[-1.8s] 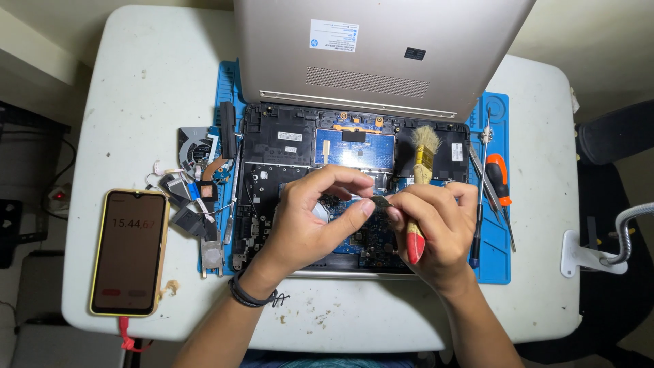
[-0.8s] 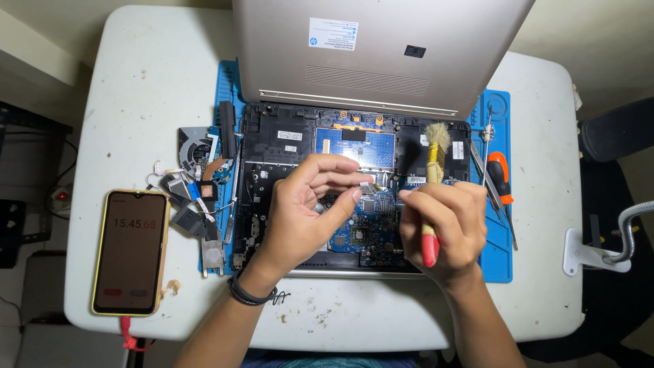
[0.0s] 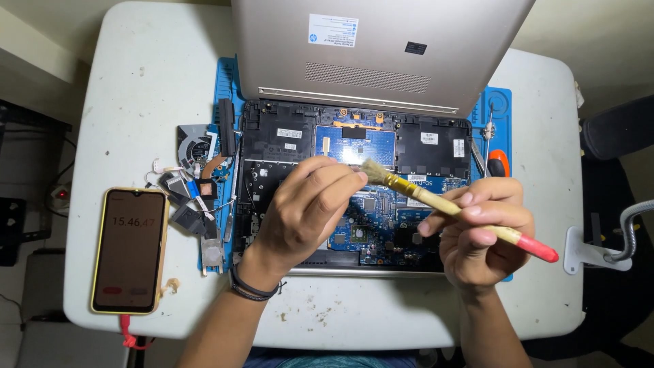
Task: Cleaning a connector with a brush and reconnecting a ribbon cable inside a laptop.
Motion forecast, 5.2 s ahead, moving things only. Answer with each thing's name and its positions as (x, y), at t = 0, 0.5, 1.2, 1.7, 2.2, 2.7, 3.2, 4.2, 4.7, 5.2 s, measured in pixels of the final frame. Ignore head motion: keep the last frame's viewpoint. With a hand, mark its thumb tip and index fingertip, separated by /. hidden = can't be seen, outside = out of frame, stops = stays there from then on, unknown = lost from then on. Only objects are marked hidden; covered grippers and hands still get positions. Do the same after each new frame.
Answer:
wooden paintbrush with red handle tip: (455, 209) (442, 227) (450, 203) (452, 222) (448, 217) (443, 223) (454, 200) (471, 199) (468, 204) (455, 214)
small wireless card with white label: hidden hidden hidden hidden hidden hidden hidden (365, 175) (352, 170) (349, 174)
left hand: (351, 177)/(361, 178) (343, 173)/(352, 173) (346, 180)/(366, 180) (345, 176)/(348, 182) (348, 180)/(357, 184) (348, 177)/(355, 180) (349, 175)/(353, 178) (350, 178)/(354, 183) (340, 173)/(325, 146) (343, 178)/(328, 148)
right hand: (488, 235)/(470, 216) (463, 246)/(443, 233) (478, 220)/(471, 207) (474, 237)/(467, 225) (474, 242)/(464, 225) (464, 249)/(455, 233) (487, 205)/(476, 198) (497, 195)/(491, 197) (501, 214)/(495, 206) (470, 218)/(468, 212)

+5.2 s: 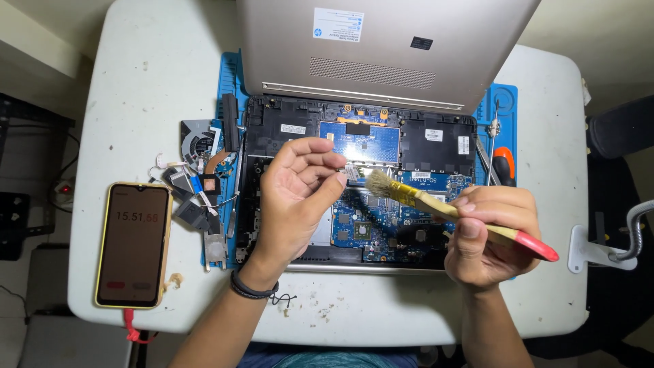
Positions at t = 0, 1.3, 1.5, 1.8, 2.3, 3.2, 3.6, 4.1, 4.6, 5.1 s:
wooden paintbrush with red handle tip: (458, 215) (440, 220) (435, 231) (442, 226) (455, 220) (454, 218) (449, 219) (426, 173) (410, 152) (399, 146)
small wireless card with white label: (350, 174) (347, 168) (344, 167) (346, 171) (349, 182) (351, 179) (342, 174) (328, 167) stops
left hand: (345, 177)/(330, 147) (351, 179)/(346, 163) (342, 171)/(338, 160) (344, 179)/(342, 169) (350, 188)/(350, 183) (350, 180)/(350, 177) (340, 178)/(335, 173) (326, 170)/(324, 152) (321, 169)/(315, 158) (320, 173)/(317, 153)
right hand: (472, 219)/(470, 213) (458, 242)/(456, 224) (449, 246)/(444, 232) (462, 247)/(458, 227) (476, 233)/(473, 221) (471, 226)/(468, 220) (466, 229)/(463, 220) (422, 177)/(415, 175) (396, 155)/(389, 136) (385, 154)/(374, 135)

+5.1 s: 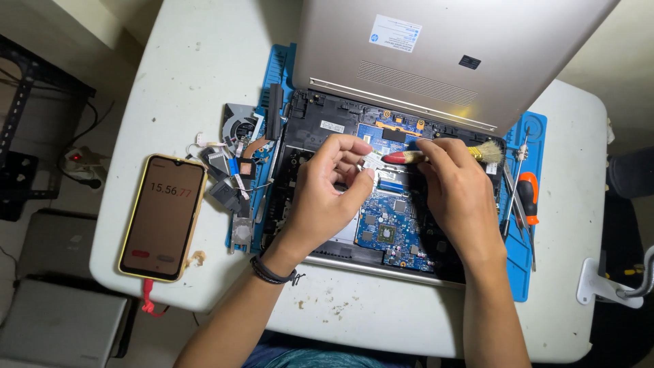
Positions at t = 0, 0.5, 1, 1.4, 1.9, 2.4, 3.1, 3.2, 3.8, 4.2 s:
small wireless card with white label: (371, 164) (373, 161) (382, 166) (379, 168) (378, 167) (378, 168) (384, 170) (386, 171) (380, 176) (376, 186)
left hand: (367, 170)/(366, 151) (370, 167)/(364, 151) (375, 166)/(372, 161) (374, 167)/(371, 166) (372, 165)/(369, 167) (372, 167)/(370, 170) (377, 170)/(374, 170) (378, 174)/(376, 174) (354, 165)/(363, 158) (331, 152)/(340, 145)
right hand: (424, 162)/(418, 142) (371, 176)/(381, 145) (379, 179)/(389, 151) (381, 180)/(391, 158) (379, 177)/(387, 166) (380, 177)/(381, 166) (382, 182)/(391, 156) (384, 182)/(390, 158) (384, 186)/(389, 170) (383, 197)/(380, 183)

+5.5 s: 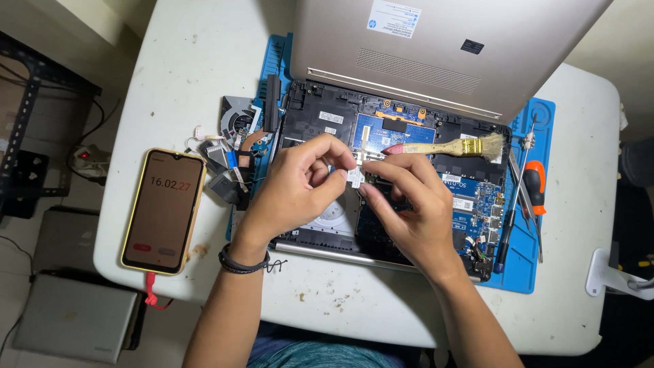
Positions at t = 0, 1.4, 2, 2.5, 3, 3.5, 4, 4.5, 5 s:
small wireless card with white label: (357, 177) (307, 167) stops
left hand: (341, 176)/(352, 170) (294, 159)/(303, 159) (293, 158)/(303, 158) (293, 158)/(303, 156) (294, 159)/(304, 157) (297, 159)/(307, 159) (290, 169)/(306, 159) (292, 168)/(309, 163) (295, 169)/(310, 167)
right hand: (363, 183)/(364, 164) (376, 175)/(381, 157) (377, 176)/(380, 159) (377, 177)/(382, 160) (378, 175)/(382, 159) (375, 176)/(379, 160) (380, 176)/(381, 162) (397, 176)/(392, 171) (396, 176)/(389, 171)

